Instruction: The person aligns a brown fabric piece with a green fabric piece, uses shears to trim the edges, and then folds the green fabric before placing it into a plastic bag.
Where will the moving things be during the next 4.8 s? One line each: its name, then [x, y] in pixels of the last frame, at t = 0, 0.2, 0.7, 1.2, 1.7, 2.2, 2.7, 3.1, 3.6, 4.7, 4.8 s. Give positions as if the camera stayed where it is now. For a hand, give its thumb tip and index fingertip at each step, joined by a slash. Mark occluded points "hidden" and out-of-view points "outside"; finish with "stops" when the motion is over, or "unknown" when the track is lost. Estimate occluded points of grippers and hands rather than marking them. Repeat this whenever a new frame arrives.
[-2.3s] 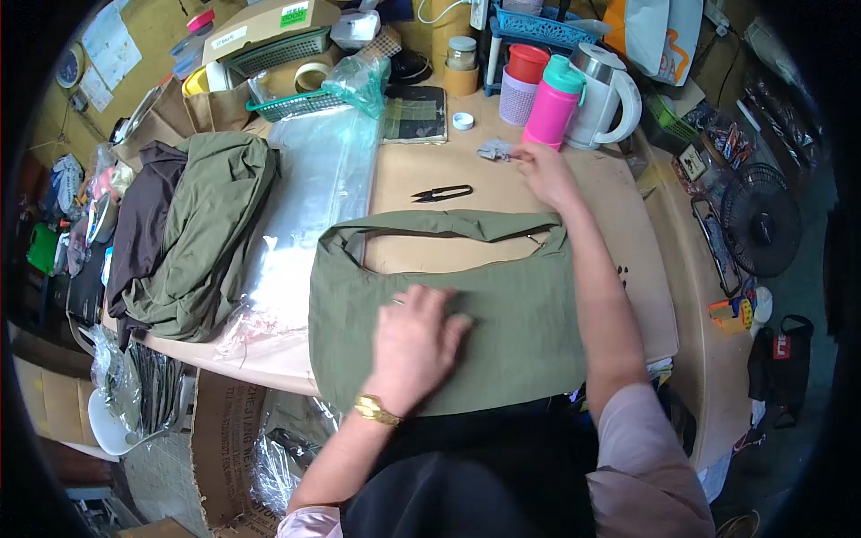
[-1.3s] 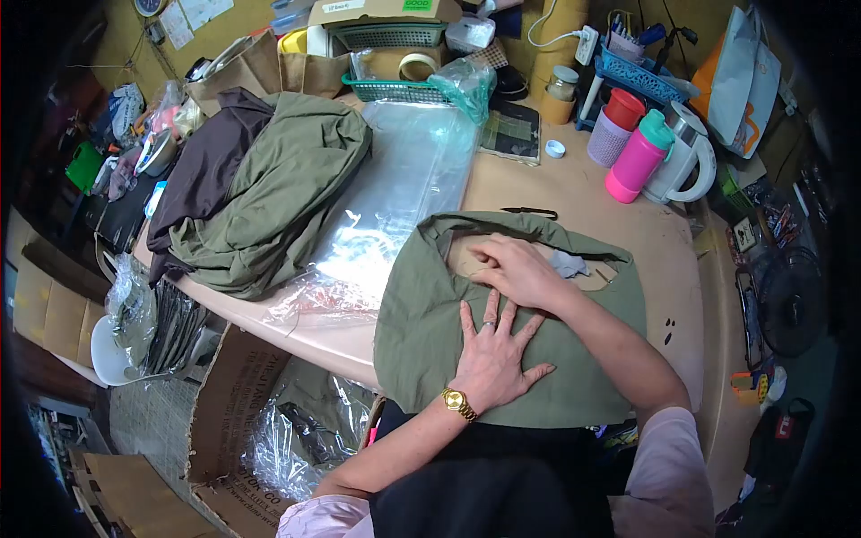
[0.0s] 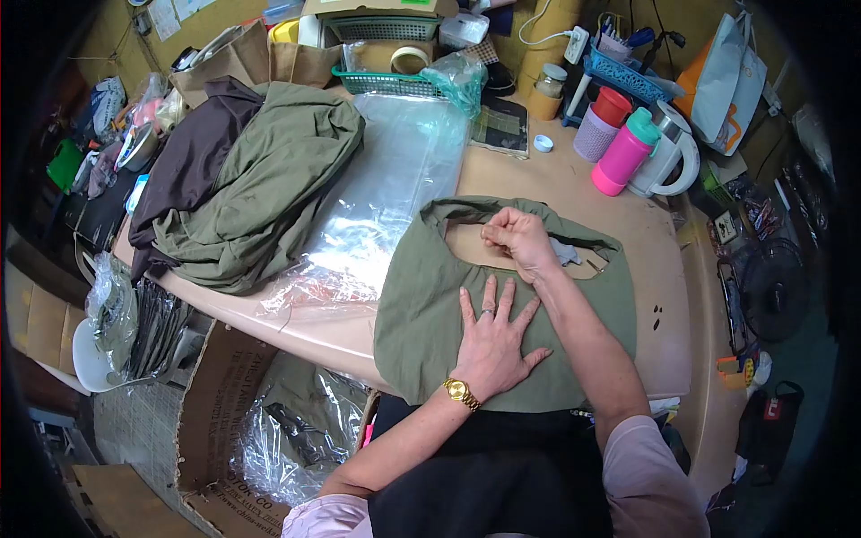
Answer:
small grey cloth scrap: [565, 253] [565, 253] [565, 253] [565, 253] [551, 256] [538, 259] [525, 268] [525, 271] [510, 272] [553, 243] [534, 260]
right hand: [480, 230]/[485, 230] [496, 212]/[500, 216] [508, 255]/[513, 252] [506, 228]/[507, 228] [489, 203]/[488, 195] [550, 257]/[547, 244] [539, 269]/[536, 269] [540, 273]/[535, 269] [533, 269]/[532, 270] [565, 247]/[567, 238] [552, 260]/[551, 253]

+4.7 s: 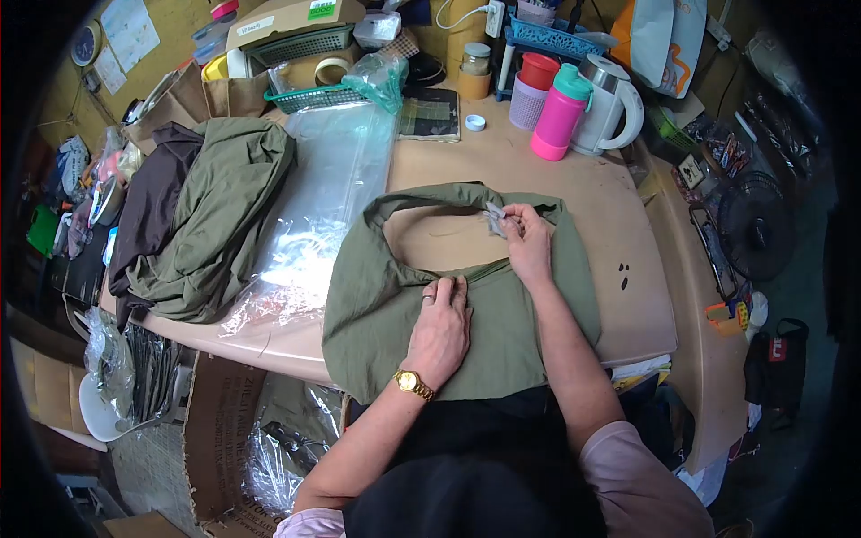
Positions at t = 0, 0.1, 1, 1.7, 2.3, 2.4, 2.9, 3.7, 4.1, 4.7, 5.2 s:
olive green fabric shoulder bag: [464, 316] [462, 315] [459, 317] [458, 313] [470, 308] [470, 309] [471, 304] stops
small grey cloth scrap: [495, 219] [476, 240] [472, 274] [485, 153] stops
left hand: [466, 308]/[461, 275] [465, 307]/[460, 275] [464, 308]/[460, 280] [466, 308]/[465, 265] [400, 252]/[375, 224] [385, 238]/[360, 202] [350, 222]/[349, 223] [464, 350]/[440, 295] unknown
right hand: [503, 221]/[503, 212] [486, 236]/[484, 230] [485, 262]/[476, 266] [498, 197]/[497, 183] [522, 231]/[538, 206] [533, 230]/[551, 204] [586, 234]/[589, 224] [535, 294]/[541, 256] [487, 222]/[492, 220] [462, 360]/[471, 302] [287, 325]/[282, 286]

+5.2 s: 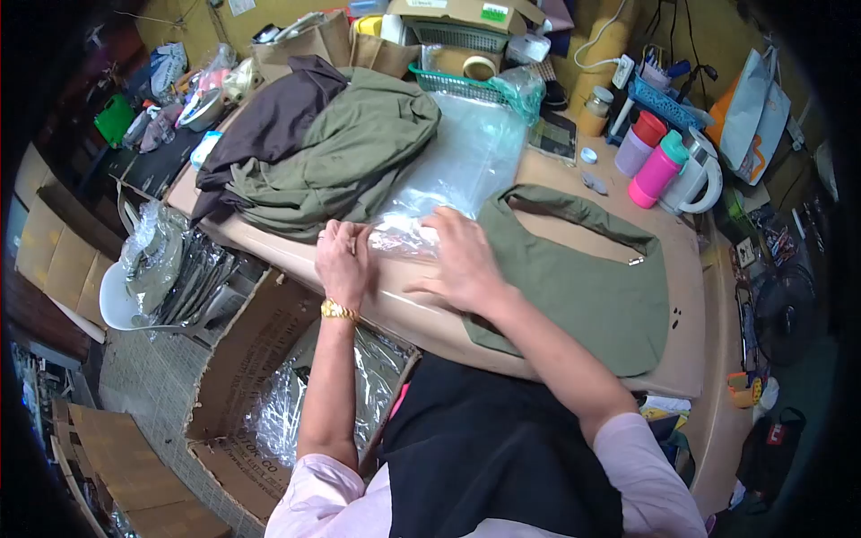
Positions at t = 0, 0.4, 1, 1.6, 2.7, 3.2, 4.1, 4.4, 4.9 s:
clear plastic bag: hidden [448, 169] [447, 173] [454, 179] [447, 177] [434, 199] [385, 383] [469, 415] [560, 372]
left hand: [366, 231]/[360, 223] [409, 222]/[407, 214] [396, 224]/[391, 220] [445, 245]/[445, 207] [379, 241]/[378, 213] [354, 277]/[360, 263] [462, 381]/[454, 368] [523, 338]/[509, 302] [503, 351]/[466, 313]
right hand: [424, 259]/[436, 223] [425, 214]/[435, 203] [412, 229]/[423, 220] [422, 301]/[421, 293] [391, 239]/[383, 212] [386, 243]/[380, 220] [426, 338]/[417, 357] [533, 351]/[516, 346] [655, 320]/[670, 280]

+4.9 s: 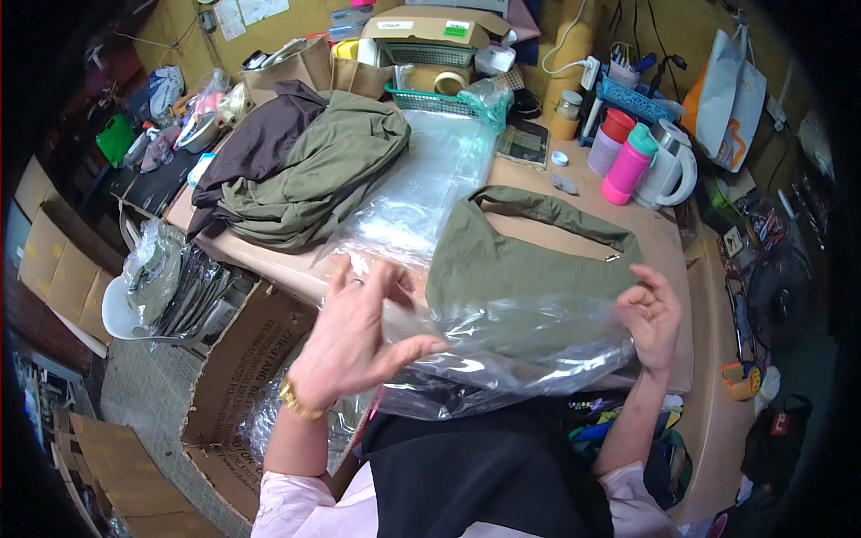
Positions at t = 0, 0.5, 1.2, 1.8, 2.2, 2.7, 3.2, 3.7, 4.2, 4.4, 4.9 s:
clear plastic bag: [504, 356] [528, 348] [511, 338] [533, 325] [527, 339] [525, 344] [518, 340] [514, 339] [500, 362] [490, 373] [493, 369]
left hand: [438, 331]/[404, 298] [427, 306]/[426, 302] [429, 282]/[439, 304] [467, 300]/[461, 325] [476, 303]/[474, 306] [473, 313]/[472, 287] [474, 323]/[471, 296] [465, 340]/[459, 352] [453, 389]/[443, 380] [429, 376]/[419, 364] [402, 360]/[393, 343]
right hand: [613, 306]/[627, 264] [503, 344]/[506, 294] [470, 300]/[480, 312] [491, 295]/[501, 307] [498, 310]/[509, 318] [487, 320]/[499, 320] [486, 332]/[492, 333] [493, 351]/[493, 348] [509, 431]/[512, 412] [540, 430]/[538, 410] [589, 424]/[573, 398]

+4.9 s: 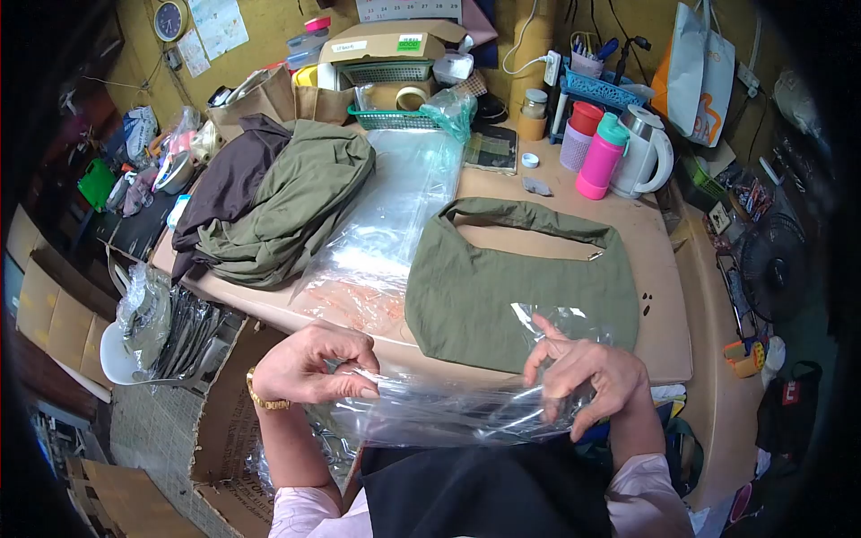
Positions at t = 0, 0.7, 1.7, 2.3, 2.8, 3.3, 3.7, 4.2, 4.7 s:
olive green fabric shoulder bag: [521, 293] [521, 293] [521, 293] [521, 293] [521, 293] [521, 293] [521, 293] [521, 293] [539, 307]
clear plastic bag: [464, 397] [441, 403] [517, 375] [468, 344] [515, 348] [517, 340] [527, 339] [533, 382] [503, 243]
left hand: [371, 397]/[362, 380] [293, 404]/[290, 372] [392, 375]/[400, 370] [357, 307]/[371, 301] [390, 331]/[400, 331] [410, 325]/[418, 331] [402, 342]/[415, 331] [403, 374]/[422, 353] [497, 320]/[463, 285]
right hand: [574, 439]/[555, 415] [592, 403]/[603, 380] [654, 321]/[644, 330] [596, 359]/[583, 361] [633, 291]/[620, 295] [660, 301]/[635, 303] [658, 291]/[638, 303] [682, 353]/[666, 342] [567, 368]/[582, 324]

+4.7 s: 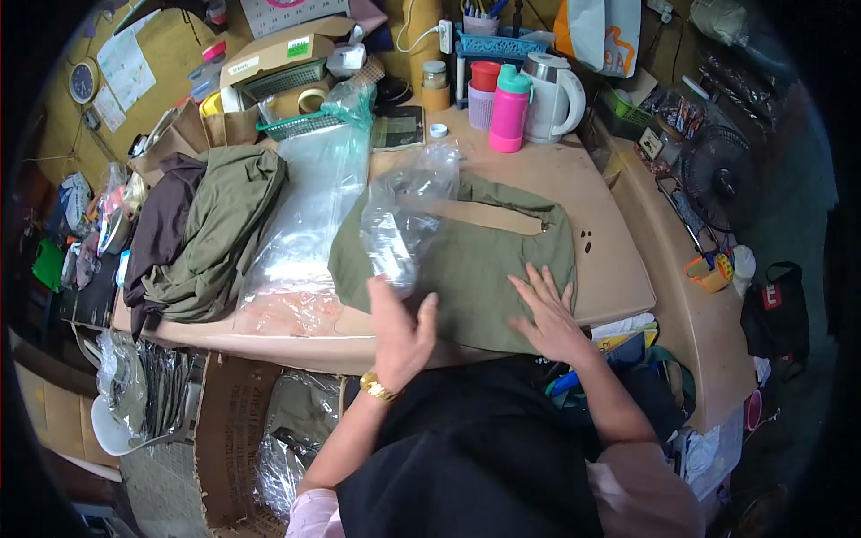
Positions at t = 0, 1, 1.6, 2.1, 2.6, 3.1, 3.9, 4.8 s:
olive green fabric shoulder bag: [464, 269] [464, 274] [458, 270] [450, 269] [504, 250] [481, 256] [463, 301] [459, 285]
clear plastic bag: [406, 215] [334, 244] [360, 277] [203, 242] [327, 210] [466, 197] [433, 282] [467, 283]
left hand: [418, 291]/[378, 266] [287, 269]/[278, 248] [284, 350]/[289, 355] [179, 335]/[155, 296] [281, 262]/[295, 169] [429, 322]/[465, 243] [391, 424]/[393, 376] [572, 263]/[574, 261]
right hand: [512, 323]/[516, 275] [420, 275]/[414, 258] [406, 256]/[403, 246] [403, 270]/[392, 250] [503, 219]/[502, 194] [476, 156]/[479, 127] [406, 266]/[404, 226] [389, 295]/[369, 264]

